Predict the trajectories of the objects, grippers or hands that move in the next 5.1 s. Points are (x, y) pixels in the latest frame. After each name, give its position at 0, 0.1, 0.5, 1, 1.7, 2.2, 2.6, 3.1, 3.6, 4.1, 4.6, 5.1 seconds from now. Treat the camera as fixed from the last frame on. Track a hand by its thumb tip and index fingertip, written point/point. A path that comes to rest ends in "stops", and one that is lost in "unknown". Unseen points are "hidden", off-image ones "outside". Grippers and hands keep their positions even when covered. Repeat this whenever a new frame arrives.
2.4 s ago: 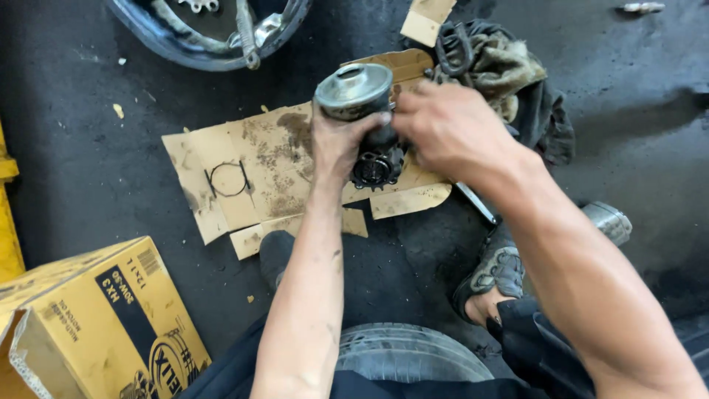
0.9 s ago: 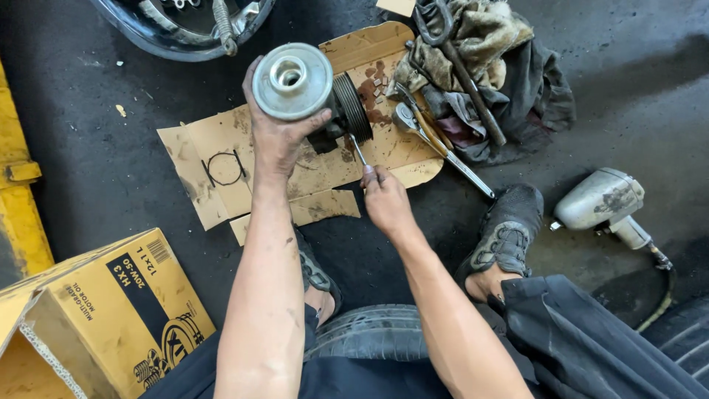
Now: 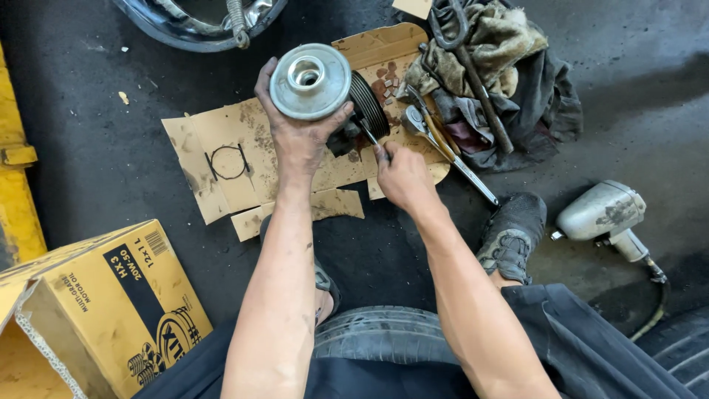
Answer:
power steering pump with reservoir and pulley: (328, 102) (327, 101) (329, 98) (329, 111) (335, 109) (342, 109) (348, 110) (358, 106) (364, 113) (357, 112) (345, 120) (344, 124)
small steel wrench: (373, 141) (371, 142) (370, 140) (380, 119) (388, 115) (399, 97) stops
long forked steel bar: (474, 80) (474, 80) (474, 80) (474, 80) (474, 80) (471, 69) (461, 63) (451, 47) (423, 44) (437, 79) (452, 83) (427, 112)
left hand: (352, 111)/(274, 64) (352, 113)/(273, 65) (355, 109)/(277, 61) (331, 136)/(295, 52) (328, 120)/(316, 60) (340, 119)/(310, 66) (354, 119)/(318, 72) (367, 119)/(327, 69) (376, 130)/(337, 81) (359, 126)/(320, 78) (334, 123)/(299, 86) (329, 122)/(300, 90)
right hand: (380, 147)/(382, 169) (377, 152)/(386, 169) (376, 150)/(381, 160) (388, 123)/(391, 127) (405, 127)/(399, 120) (498, 126)/(506, 130) (476, 112)/(489, 93) (436, 107)/(455, 80) (426, 118)/(437, 92) (436, 137)/(449, 118) (452, 134)/(465, 119) (431, 152)/(440, 139)

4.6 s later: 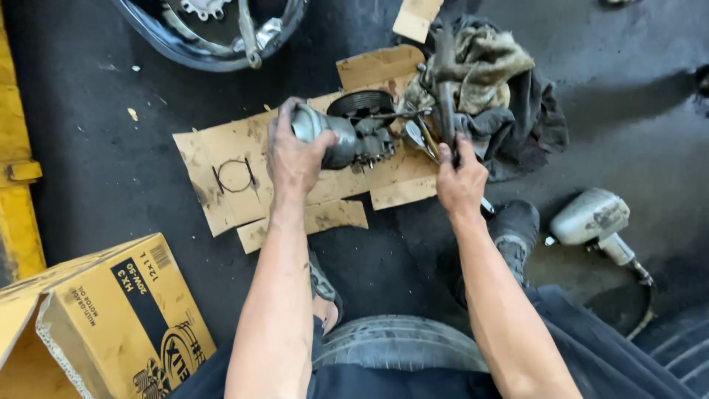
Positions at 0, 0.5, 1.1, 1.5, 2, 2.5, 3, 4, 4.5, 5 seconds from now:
power steering pump with reservoir and pulley: (345, 133) (343, 137) (340, 139) (340, 144) (334, 147) (329, 128) (335, 124) (325, 142) (308, 157) (305, 170)
small steel wrench: (399, 114) (399, 114) (399, 114) (399, 114) (399, 114) (382, 130) (372, 130) (340, 130) (363, 155) (355, 189)
long forked steel bar: (445, 100) (423, 126) (425, 107) (419, 129) (453, 87) (456, 104) stops
left hand: (335, 135)/(301, 100) (330, 135)/(302, 104) (328, 146)/(298, 117) (320, 152)/(292, 127) (319, 157)/(296, 121) (323, 159)/(315, 96) (333, 155)/(323, 96) (312, 188)/(300, 125) (269, 212)/(257, 167) (256, 204)/(254, 159)
right hand: (444, 146)/(456, 133) (425, 163)/(433, 151) (428, 155)/(434, 145) (423, 164)/(429, 154) (461, 127)/(476, 112) (407, 157)/(405, 143) (391, 143)/(396, 146) (359, 170)/(367, 155) (374, 182)/(378, 175) (346, 211)/(351, 206)

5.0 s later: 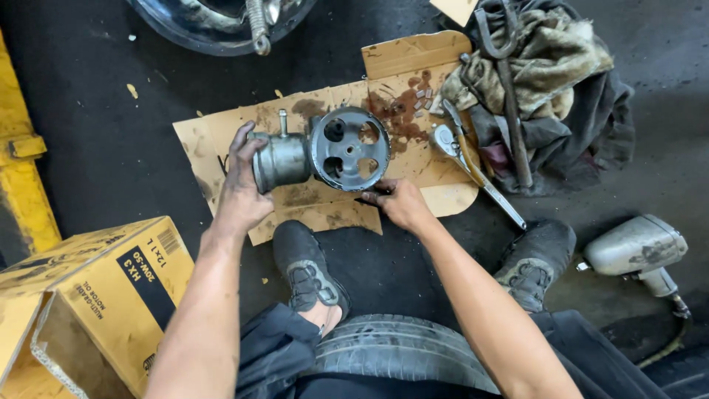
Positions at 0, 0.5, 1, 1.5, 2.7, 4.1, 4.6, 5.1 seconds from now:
power steering pump with reservoir and pulley: (321, 154) (325, 153) (342, 138) (377, 98) (367, 92) (379, 103) (375, 114) (373, 125)
small steel wrench: (379, 192) (371, 201) (388, 188) (406, 170) hidden (439, 166) stops
left hand: (266, 187)/(266, 140) (262, 180)/(272, 137) (285, 174)/(307, 115) (369, 98)/(371, 23) (376, 93)/(372, 26) (370, 119)/(359, 45) (370, 139)/(356, 72) (373, 152)/(340, 91)
right hand: (362, 199)/(368, 193) (372, 200)/(376, 194) (381, 189)/(385, 182) (419, 176)/(423, 172) (410, 116)/(419, 123) (411, 128)/(404, 123) (412, 125)/(402, 128) (410, 124)/(412, 125)

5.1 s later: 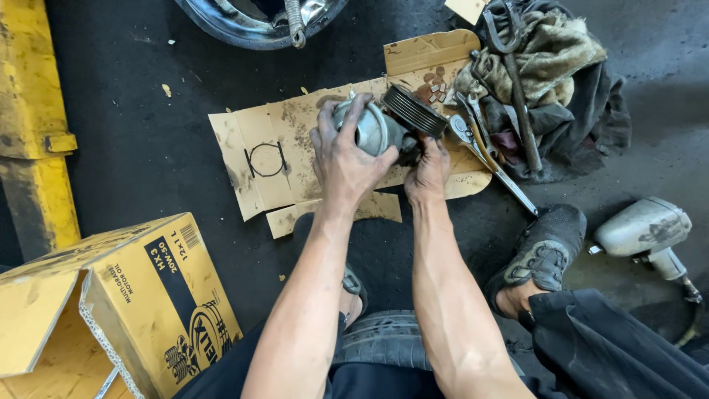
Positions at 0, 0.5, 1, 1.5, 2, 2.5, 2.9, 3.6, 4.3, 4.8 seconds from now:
power steering pump with reservoir and pulley: (390, 127) (389, 134) (393, 130) (393, 134) (403, 136) (406, 140) (373, 119) (374, 119) (376, 120) (394, 85)
left hand: (393, 149)/(364, 93) (400, 162)/(363, 118) (393, 160)/(364, 109) (387, 158)/(355, 99) (395, 161)/(367, 99) (394, 162)/(367, 102) (362, 125)/(317, 96) (362, 124)/(319, 104) (370, 113)/(324, 92) (402, 92)/(343, 24)
right hand: (423, 129)/(424, 130) (419, 123)/(427, 120) (410, 82)/(431, 104) (461, 115)/(439, 79) (411, 107)/(409, 86) (420, 77)/(410, 88) (427, 152)/(441, 126) (399, 153)/(416, 118) (425, 116)/(429, 103) (425, 83)/(429, 77)

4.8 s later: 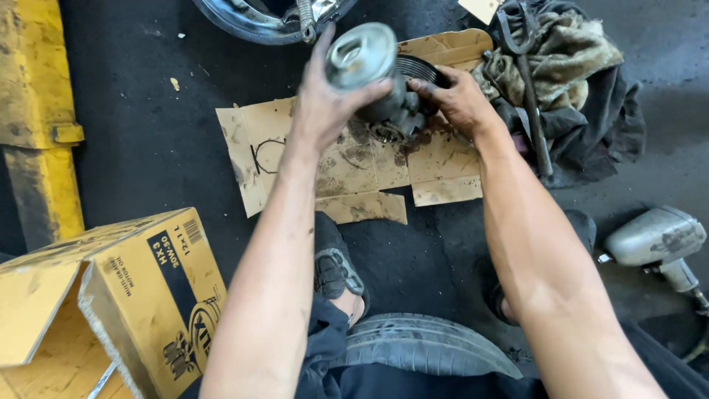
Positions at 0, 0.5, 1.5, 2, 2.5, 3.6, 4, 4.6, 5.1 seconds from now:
power steering pump with reservoir and pulley: (382, 86) (408, 75) (409, 78) (406, 80) (422, 86) (409, 81) (383, 88) (379, 102) (405, 90)
left hand: (390, 92)/(330, 26) (421, 62)/(350, 8) (394, 42)/(335, 26) (388, 48)/(337, 32) (427, 67)/(355, 30) (424, 77)/(335, 27) (401, 77)/(316, 67) (384, 90)/(333, 43) (423, 69)/(381, 20)
right hand: (414, 84)/(418, 78) (441, 63)/(442, 76) (473, 51)/(461, 70) (476, 54)/(461, 76) (473, 64)/(476, 93) (452, 58)/(445, 66) (418, 109)/(416, 85) (416, 103)/(405, 91) (433, 108)/(437, 108)

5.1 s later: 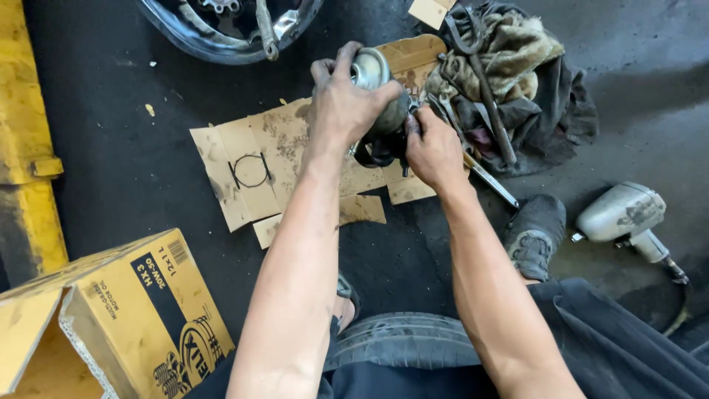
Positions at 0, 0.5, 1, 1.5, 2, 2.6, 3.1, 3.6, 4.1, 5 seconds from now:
left hand: (397, 89)/(356, 45) (394, 87)/(355, 42) (394, 80)/(356, 40) (393, 81)/(354, 39) (392, 84)/(356, 40) (392, 84)/(355, 41) (407, 79)/(363, 47) (404, 84)/(357, 52) (408, 84)/(360, 46) (393, 78)/(341, 43)
right hand: (411, 124)/(416, 124) (408, 126)/(407, 123) (414, 121)/(403, 112) (407, 121)/(404, 113) (413, 127)/(406, 117) (411, 130)/(412, 108) (403, 124)/(408, 123) (400, 128)/(406, 125) (401, 120)/(406, 123) (392, 123)/(392, 113)

